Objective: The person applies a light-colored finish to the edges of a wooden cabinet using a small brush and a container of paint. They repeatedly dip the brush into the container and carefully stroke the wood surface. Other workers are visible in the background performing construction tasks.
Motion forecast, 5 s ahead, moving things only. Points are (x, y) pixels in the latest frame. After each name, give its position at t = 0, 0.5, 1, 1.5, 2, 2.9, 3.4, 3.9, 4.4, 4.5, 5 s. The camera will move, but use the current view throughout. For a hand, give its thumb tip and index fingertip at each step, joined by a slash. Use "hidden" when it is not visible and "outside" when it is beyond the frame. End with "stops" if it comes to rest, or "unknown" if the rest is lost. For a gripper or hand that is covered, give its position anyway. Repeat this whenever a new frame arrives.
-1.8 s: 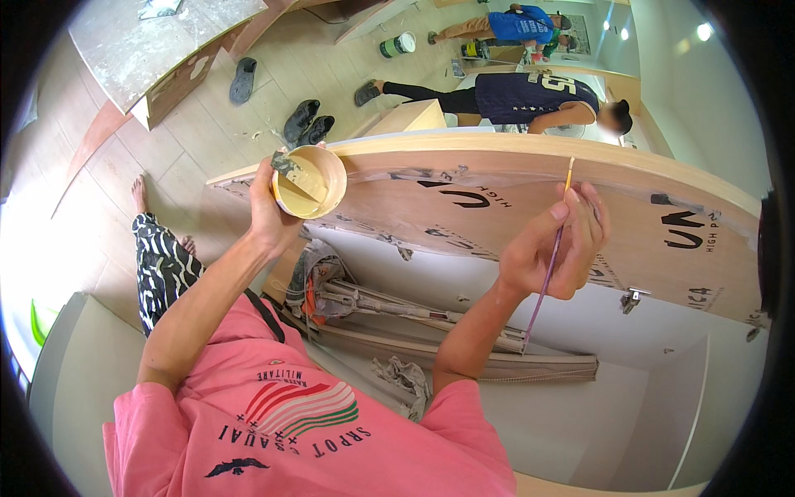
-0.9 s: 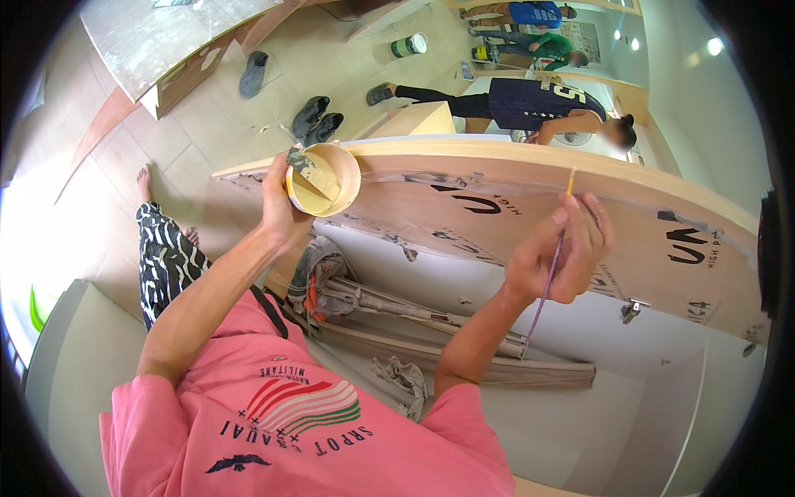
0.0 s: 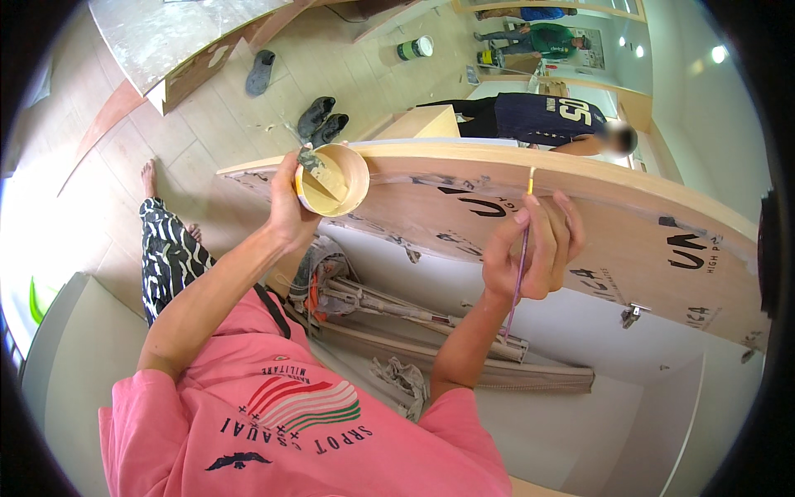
small yellow paint cup with putty knife: (332, 180) (332, 179) (337, 179) (337, 179) (338, 180) (338, 179) (338, 179) (336, 179) (274, 184) (261, 190) (180, 198)
thin purple paintbrush: (522, 257) (506, 252) (471, 243) (454, 242) (456, 242) (454, 241) (455, 242) (448, 242) (389, 269) (356, 255) hidden
left hand: (297, 147)/(339, 141) (298, 146)/(339, 143) (297, 148)/(339, 145) (300, 148)/(335, 148) (298, 149)/(336, 144) (305, 145)/(332, 151) (306, 145)/(332, 153) (304, 145)/(331, 151) (238, 156)/(278, 154) (224, 160)/(266, 158) (160, 155)/(209, 172)
right hand: (526, 210)/(528, 196) (507, 205)/(507, 190) (470, 197)/(467, 184) (455, 198)/(450, 184) (453, 197)/(449, 183) (455, 198)/(452, 182) (456, 199)/(454, 183) (448, 199)/(444, 184) (381, 234)/(380, 229) (349, 222)/(348, 219) (254, 284)/(258, 286)

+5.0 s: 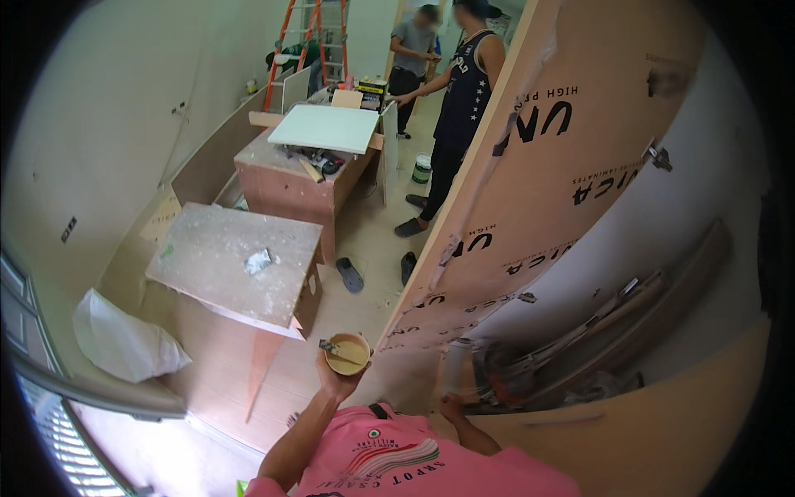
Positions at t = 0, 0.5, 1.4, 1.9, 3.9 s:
small yellow paint cup with putty knife: (347, 354) (270, 379) (245, 371) (264, 372) (274, 323)
left hand: (323, 339)/(354, 335) (249, 358)/(279, 363) (227, 349)/(258, 355) (245, 350)/(274, 358) (259, 307)/(282, 310)
right hand: (438, 398)/(442, 399) (374, 420)/(379, 420) (361, 413)/(366, 411) (382, 456)/(387, 456) (380, 407)/(381, 410)

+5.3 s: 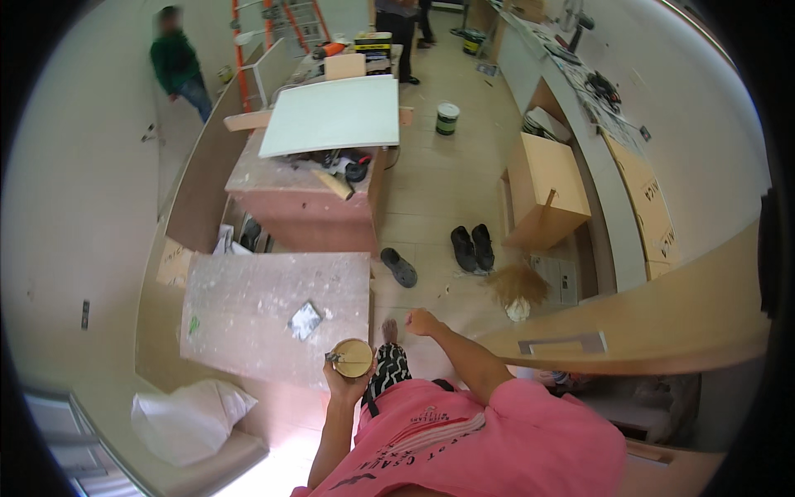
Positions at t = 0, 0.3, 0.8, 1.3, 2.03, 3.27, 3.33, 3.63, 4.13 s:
small yellow paint cup with putty knife: (352, 358) (358, 282) (448, 164) (474, 79) (497, 40) (542, 30) (541, 32) (542, 34) hidden
left hand: (330, 351)/(352, 340) (343, 266)/(368, 265) (434, 149)/(455, 155) (459, 74)/(472, 75) (490, 35)/(499, 38) (434, 30)/(425, 31) (433, 31)/(424, 32) (434, 26)/(426, 27) (435, 13)/(430, 15)
right hand: (407, 325)/(409, 323) (459, 295)/(463, 297) (493, 279)/(496, 283) (495, 128)/(498, 129) (522, 40)/(522, 40) (536, 29)/(542, 30) (537, 31)/(543, 32) (541, 34)/(550, 35) (478, 16)/(480, 17)

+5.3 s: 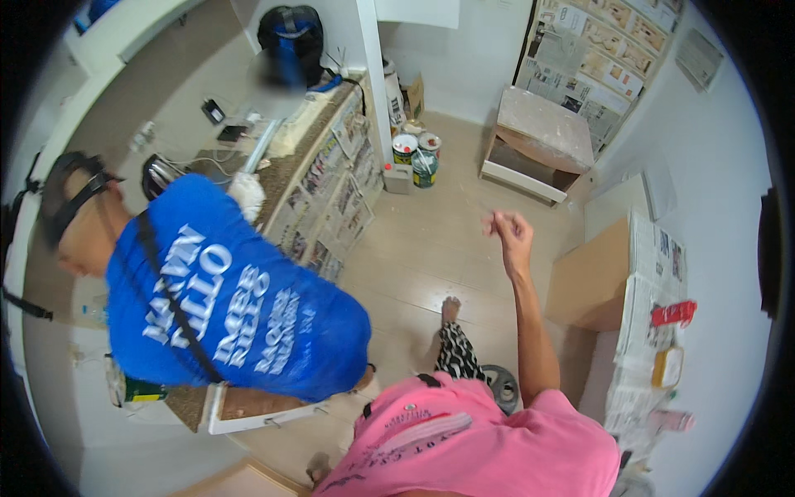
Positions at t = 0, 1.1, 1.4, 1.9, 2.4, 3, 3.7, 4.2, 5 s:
thin purple paintbrush: hidden (343, 43) (340, 54) (343, 60) (342, 58) (343, 58) (343, 60) (345, 62) (328, 42)
left hand: (344, 446)/(344, 451) (378, 288)/(381, 298) (401, 285)/(405, 296) (397, 282)/(401, 292) (383, 257)/(387, 268) (383, 259)/(387, 270) (382, 259)/(387, 270) (383, 257)/(387, 267) (361, 237)/(367, 246)
right hand: (495, 215)/(487, 218) (345, 38)/(344, 40) (342, 48)/(339, 49) (342, 56)/(340, 56) (346, 52)/(344, 54) (354, 52)/(343, 53) (343, 56)/(344, 56) (345, 58)/(347, 59) (346, 25)/(340, 22)

